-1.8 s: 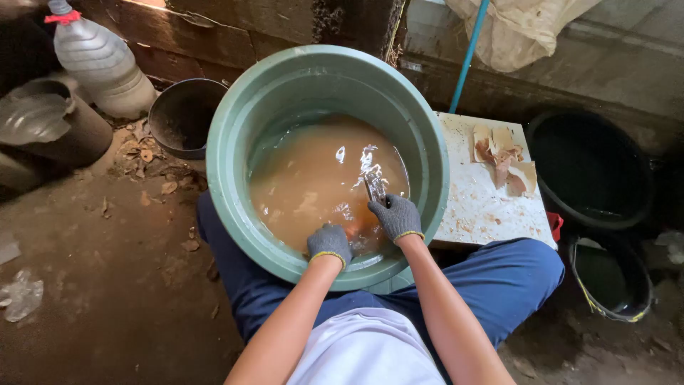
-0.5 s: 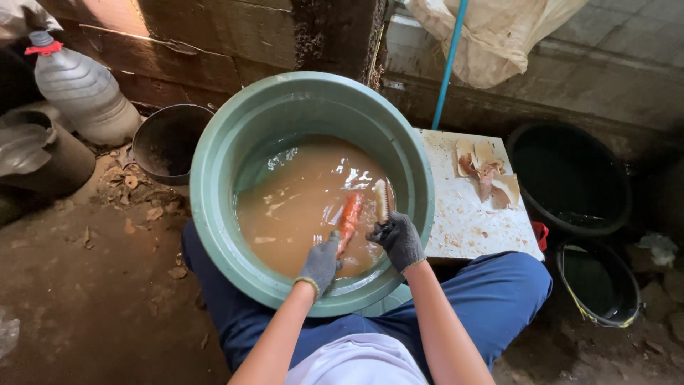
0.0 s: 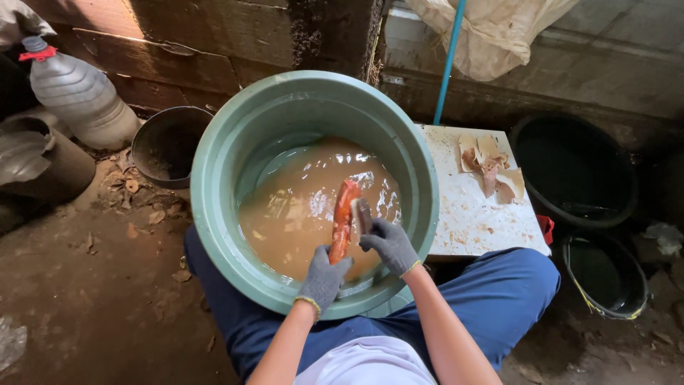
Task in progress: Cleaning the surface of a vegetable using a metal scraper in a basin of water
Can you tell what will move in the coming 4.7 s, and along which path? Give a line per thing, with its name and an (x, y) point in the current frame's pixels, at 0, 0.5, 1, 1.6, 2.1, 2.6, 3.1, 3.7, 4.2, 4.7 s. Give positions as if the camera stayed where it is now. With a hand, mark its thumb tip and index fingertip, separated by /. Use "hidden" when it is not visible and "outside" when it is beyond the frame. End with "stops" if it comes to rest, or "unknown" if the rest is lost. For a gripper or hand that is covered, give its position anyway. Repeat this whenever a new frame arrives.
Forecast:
orange-red root vegetable: (342, 221) (344, 232) (349, 236) (350, 237) (345, 235) (347, 232) stops
dark scraper brush: (362, 218) (351, 227) (368, 206) (360, 231) (362, 223) (375, 210) (373, 212) (377, 204) (382, 202) (387, 202)
right hand: (360, 240)/(363, 228) (356, 246)/(363, 229) (368, 226)/(379, 210) (362, 247)/(370, 225) (364, 240)/(374, 223) (367, 226)/(381, 222) (366, 229)/(378, 221) (368, 221)/(385, 219) (373, 219)/(386, 218) (377, 218)/(388, 212)

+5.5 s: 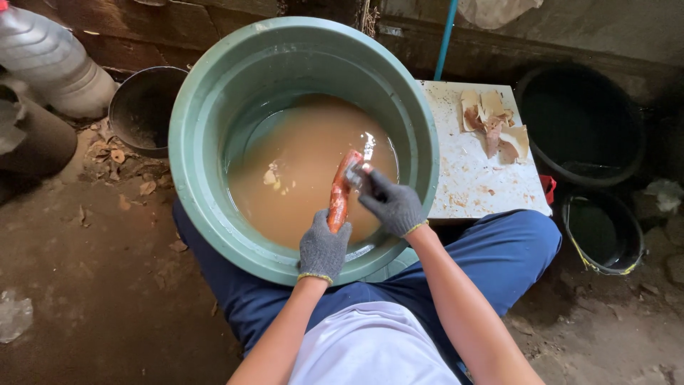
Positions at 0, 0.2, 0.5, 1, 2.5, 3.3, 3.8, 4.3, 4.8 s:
orange-red root vegetable: (340, 192) (343, 194) (343, 196) (344, 197) (333, 196) (324, 187) (325, 186) (329, 186) (323, 186)
dark scraper brush: (361, 180) (369, 172) (373, 170) (366, 179) (351, 183) (352, 193) (346, 201) (344, 198) (337, 207)
left hand: (349, 226)/(334, 215) (349, 226)/(335, 214) (349, 229)/(334, 213) (351, 228)/(335, 216) (310, 203)/(336, 213) (315, 199)/(327, 221) (320, 201)/(331, 225) (322, 203)/(333, 227) (301, 203)/(325, 224)
right hand: (358, 201)/(364, 167) (364, 193)/(376, 160) (367, 191)/(381, 161) (361, 199)/(375, 172) (350, 207)/(360, 179) (349, 214)/(358, 185) (349, 221)/(353, 192) (346, 220)/(352, 191) (341, 229)/(344, 197)

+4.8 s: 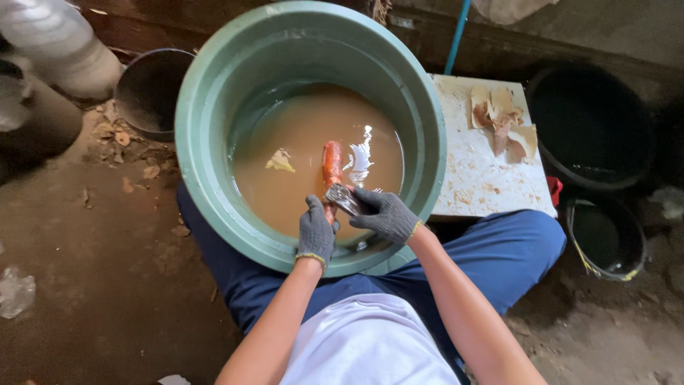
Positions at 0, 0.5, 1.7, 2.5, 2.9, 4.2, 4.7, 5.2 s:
orange-red root vegetable: (331, 179) (336, 177) (339, 187) (330, 184) (332, 170) (358, 142) (350, 142) (347, 155)
dark scraper brush: (345, 200) (351, 194) (372, 176) (369, 195) (370, 183) (395, 105) (361, 133) (366, 128)
left hand: (309, 195)/(331, 217) (314, 193)/(336, 209) (315, 196)/(334, 221) (331, 208)/(319, 200) (322, 191)/(315, 186) (349, 166)/(337, 174) (353, 168)/(345, 177) (352, 180)/(339, 176)
right hand: (348, 222)/(352, 191) (352, 213)/(359, 187) (363, 196)/(381, 174) (366, 204)/(378, 191) (368, 193)/(379, 188) (394, 120)/(410, 102) (373, 148)/(363, 121) (369, 142)/(373, 121)

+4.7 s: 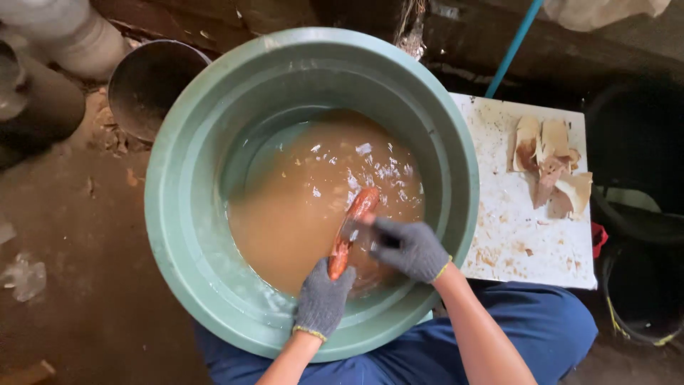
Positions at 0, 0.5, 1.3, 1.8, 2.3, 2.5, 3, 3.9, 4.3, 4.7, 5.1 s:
orange-red root vegetable: (348, 233) (344, 245) (347, 257) (345, 260) (344, 259) (348, 253) (348, 249) (347, 249) stops
dark scraper brush: (363, 233) (370, 218) (353, 256) (363, 246) (369, 241) (355, 272) (353, 270) (350, 267) (355, 252) (371, 230) (372, 226)
left hand: (350, 271)/(340, 277) (348, 282)/(332, 272) (332, 293)/(329, 271) (328, 297)/(326, 269) (326, 295)/(325, 269) (326, 286)/(326, 273) (328, 286)/(321, 273) (322, 292)/(323, 274) (323, 292)/(321, 270) stops
right hand: (377, 255)/(367, 217) (373, 240)/(379, 207) (366, 280)/(367, 247) (366, 270)/(375, 237) (371, 263)/(380, 235) (369, 295)/(366, 264) (366, 291)/(365, 262) (362, 290)/(357, 264) (363, 276)/(369, 245) (369, 246)/(381, 227) (373, 244)/(383, 223)

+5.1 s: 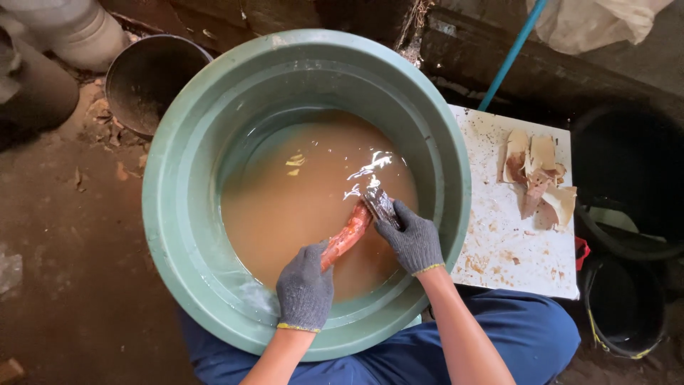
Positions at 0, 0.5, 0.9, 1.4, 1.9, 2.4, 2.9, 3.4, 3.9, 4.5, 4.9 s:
orange-red root vegetable: (348, 233) (323, 237) (318, 234) (327, 240) (325, 237) (334, 239) (321, 248) (322, 258) (309, 261) stops
dark scraper brush: (381, 206) (381, 211) (378, 213) (377, 219) (378, 220) (369, 226) (343, 248) (349, 250) (333, 258) stops
left hand: (328, 270)/(326, 246) (318, 260)/(299, 246) (307, 246)/(304, 229) (318, 243)/(313, 241) (327, 249)/(321, 232) (334, 252)/(323, 238) (318, 265)/(299, 260) (312, 279)/(302, 267) (313, 274)/(304, 254) (317, 269)/(302, 256) (320, 273)/(307, 254)
right hand: (379, 226)/(392, 204) (371, 228)/(391, 207) (371, 230)/(388, 210) (371, 235)/(386, 213) (372, 238)/(387, 214) (381, 237)/(377, 230) (344, 271)/(359, 247) (345, 266)/(361, 247) (337, 284)/(347, 256) (337, 280)/(352, 253) (336, 278)/(353, 252)

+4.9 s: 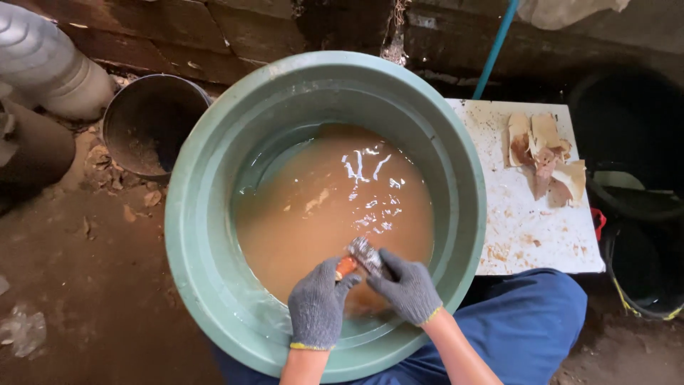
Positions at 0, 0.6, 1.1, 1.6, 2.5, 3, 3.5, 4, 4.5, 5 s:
dark scraper brush: (368, 259) (368, 251) (367, 256) (366, 256) (368, 248) (366, 249) (360, 247) (366, 239) (367, 240) (364, 247)
right hand: (373, 282)/(384, 253) (377, 274)/(380, 251) (375, 281)/(381, 253) (372, 282)/(379, 254) (373, 271)/(382, 245) (372, 275)/(377, 246) (371, 270)/(370, 246) (372, 259)/(373, 247) (372, 261)/(381, 239) (374, 268)/(376, 244)

